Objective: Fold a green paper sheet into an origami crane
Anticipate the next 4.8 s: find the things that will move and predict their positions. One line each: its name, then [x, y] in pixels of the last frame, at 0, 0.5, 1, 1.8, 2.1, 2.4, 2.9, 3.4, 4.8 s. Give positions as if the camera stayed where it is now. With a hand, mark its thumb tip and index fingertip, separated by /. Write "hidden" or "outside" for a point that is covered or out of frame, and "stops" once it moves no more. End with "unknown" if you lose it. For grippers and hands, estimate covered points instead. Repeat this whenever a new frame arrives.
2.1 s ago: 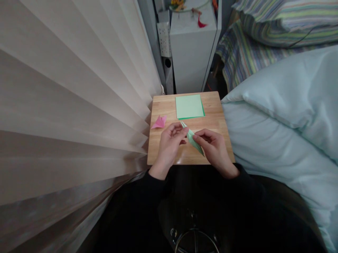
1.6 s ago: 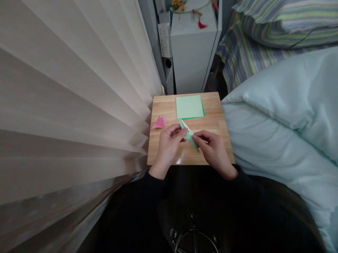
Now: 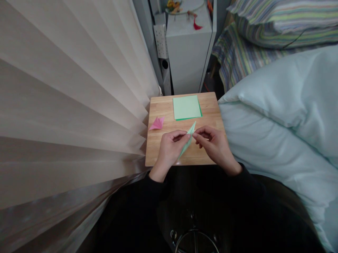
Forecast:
light green folded origami paper: [189, 137] [190, 147] [191, 145] [184, 133] [185, 133] [184, 133] [181, 132] [181, 133] [191, 135]
left hand: [193, 135]/[193, 138] [200, 143]/[196, 145] [196, 140]/[194, 144] [186, 128]/[182, 134] [194, 134]/[189, 135] [192, 133]/[187, 136] [187, 130]/[183, 131] [187, 130]/[183, 131] [193, 135]/[188, 134]
right hand: [191, 135]/[194, 137] [198, 130]/[201, 134] [190, 136]/[197, 141] [189, 138]/[191, 142] [191, 137]/[193, 141] [192, 137]/[193, 141] [190, 134]/[193, 136] [201, 125]/[199, 133] [192, 133]/[195, 136]

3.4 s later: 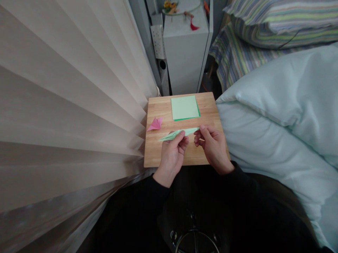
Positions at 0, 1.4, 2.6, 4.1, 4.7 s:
light green folded origami paper: [179, 134] [189, 135] stops
left hand: [185, 131]/[181, 132] [191, 135]/[186, 135] [190, 137]/[188, 140] [191, 134]/[184, 133] [191, 137]/[188, 137]
right hand: [199, 125]/[197, 133] [190, 133]/[193, 136] [190, 136]/[190, 139] [190, 134]/[193, 135] [193, 135]/[192, 137]

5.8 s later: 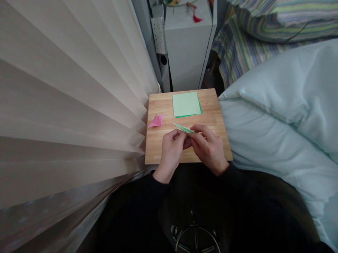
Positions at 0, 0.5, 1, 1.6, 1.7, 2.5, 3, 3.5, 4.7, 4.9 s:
left hand: [190, 131]/[188, 137] [188, 125]/[183, 133] [192, 131]/[189, 132] [187, 129]/[185, 133] [187, 127]/[186, 131] [183, 131]/[186, 131] [188, 127]/[183, 134] [184, 130]/[183, 129] [190, 129]/[190, 132] [190, 128]/[189, 134]
right hand: [193, 137]/[188, 139] [191, 134]/[186, 133] [193, 134]/[193, 134] [193, 135]/[189, 135] [193, 134]/[189, 135] [192, 136]/[185, 136] [192, 135]/[186, 136] [199, 127]/[201, 127] [190, 129]/[195, 134] [192, 126]/[196, 135]

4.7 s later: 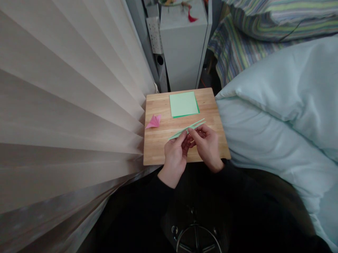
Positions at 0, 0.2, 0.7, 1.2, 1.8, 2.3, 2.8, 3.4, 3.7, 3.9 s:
light green folded origami paper: [187, 129] [187, 129] [184, 130] [184, 132] [181, 132] [182, 131] [178, 131] [175, 131] stops
right hand: [187, 129]/[192, 134] [189, 127]/[193, 135] [190, 126]/[192, 133] [191, 130]/[195, 134] [190, 127]/[194, 133] [196, 122]/[196, 134] [190, 129]/[192, 129] stops

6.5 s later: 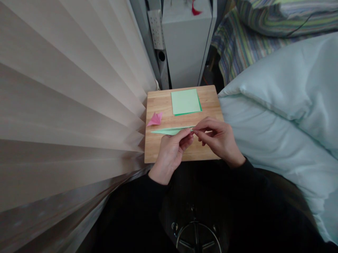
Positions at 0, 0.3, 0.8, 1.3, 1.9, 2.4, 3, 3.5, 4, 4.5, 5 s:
light green folded origami paper: [173, 131] [172, 131] [171, 132] [172, 130] [172, 130] [167, 128] [172, 130] [177, 121] [171, 119] [184, 125] [185, 124]
left hand: [191, 128]/[189, 129] [194, 129]/[190, 129] [197, 129]/[189, 127] [197, 130]/[190, 128] [197, 129]/[189, 126] [191, 126]/[184, 126] [195, 128]/[187, 127] [185, 122]/[180, 127] [180, 120]/[175, 127] [192, 127]/[190, 132] [182, 122]/[177, 125]
right hand: [193, 131]/[193, 133] [193, 131]/[194, 132] [193, 127]/[197, 131] [193, 130]/[199, 133] [195, 128]/[199, 133] [194, 126]/[196, 128] [193, 127]/[196, 130] [198, 124]/[203, 128] [205, 119]/[211, 125] [192, 126]/[196, 132] [190, 128]/[195, 132]

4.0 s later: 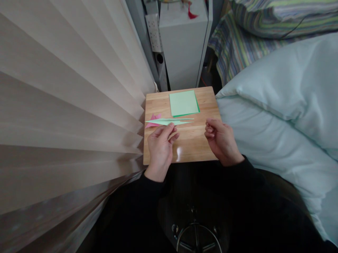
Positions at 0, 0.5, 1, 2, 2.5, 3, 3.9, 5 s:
light green folded origami paper: [168, 122] [182, 127] [182, 126] [190, 128] [187, 129] [188, 134] [187, 138] [183, 137]
left hand: [178, 123]/[173, 129] [189, 129]/[188, 134] [179, 124]/[175, 127] [183, 132]/[181, 126] [183, 132]/[181, 132] [185, 134]/[183, 134] [187, 136]/[182, 131] [184, 127]/[175, 119]
right hand: [202, 120]/[208, 126] [189, 128]/[193, 134] [187, 130]/[192, 134] [195, 131]/[200, 135] [191, 135]/[192, 130] [188, 138]/[191, 139] [186, 140]/[192, 136] [182, 138]/[187, 135]

